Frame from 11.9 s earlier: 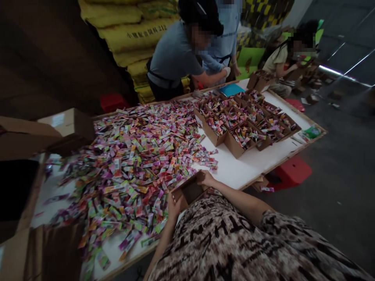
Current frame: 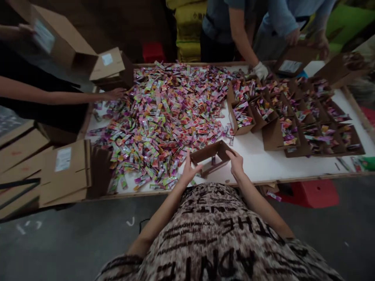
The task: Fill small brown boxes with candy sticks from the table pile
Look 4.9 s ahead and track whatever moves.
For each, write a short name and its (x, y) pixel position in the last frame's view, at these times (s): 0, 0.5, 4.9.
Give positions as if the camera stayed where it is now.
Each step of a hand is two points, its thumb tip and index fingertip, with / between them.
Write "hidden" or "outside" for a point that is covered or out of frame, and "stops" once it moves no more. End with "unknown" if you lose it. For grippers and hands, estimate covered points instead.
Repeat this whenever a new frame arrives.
small brown cardboard box: (210, 158) (213, 170) (187, 154)
left hand: (201, 164)/(190, 151) (199, 169)/(198, 163) (181, 159)/(182, 148)
right hand: (227, 150)/(227, 149) (219, 166)/(220, 155) unknown

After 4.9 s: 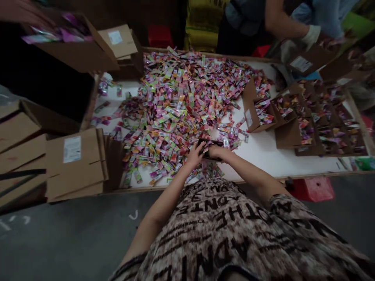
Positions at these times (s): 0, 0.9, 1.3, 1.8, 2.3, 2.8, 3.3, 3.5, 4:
small brown cardboard box: (210, 150) (208, 159) (207, 157) (206, 157) (209, 155) (207, 156) (208, 154) (207, 154) (209, 162)
handful of candy sticks: hidden (230, 123) (226, 142) (218, 144) hidden hidden hidden hidden hidden
small bunch of candy sticks: hidden hidden hidden hidden (238, 151) (238, 151) (232, 153) (215, 151) hidden
left hand: (204, 154)/(204, 143) (193, 167)/(191, 151) (192, 166)/(191, 150) (195, 162)/(193, 149) (199, 160)/(199, 153) (203, 159)/(202, 151) (211, 158)/(209, 160) (198, 157)/(203, 156) (194, 152)/(195, 155)

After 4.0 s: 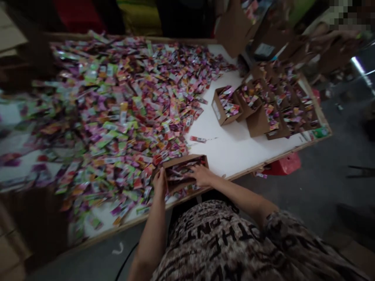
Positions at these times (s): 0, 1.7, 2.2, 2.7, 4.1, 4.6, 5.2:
small brown cardboard box: (185, 173) (233, 113) (233, 113) (233, 113) hidden hidden hidden
small brown box of candy sticks: hidden (34, 193) (51, 192) (66, 191) (223, 124) stops
flat brown box with white label: outside outside outside outside outside (54, 209) (132, 174)
left hand: (163, 168)/(166, 169) (5, 275)/(20, 270) unknown

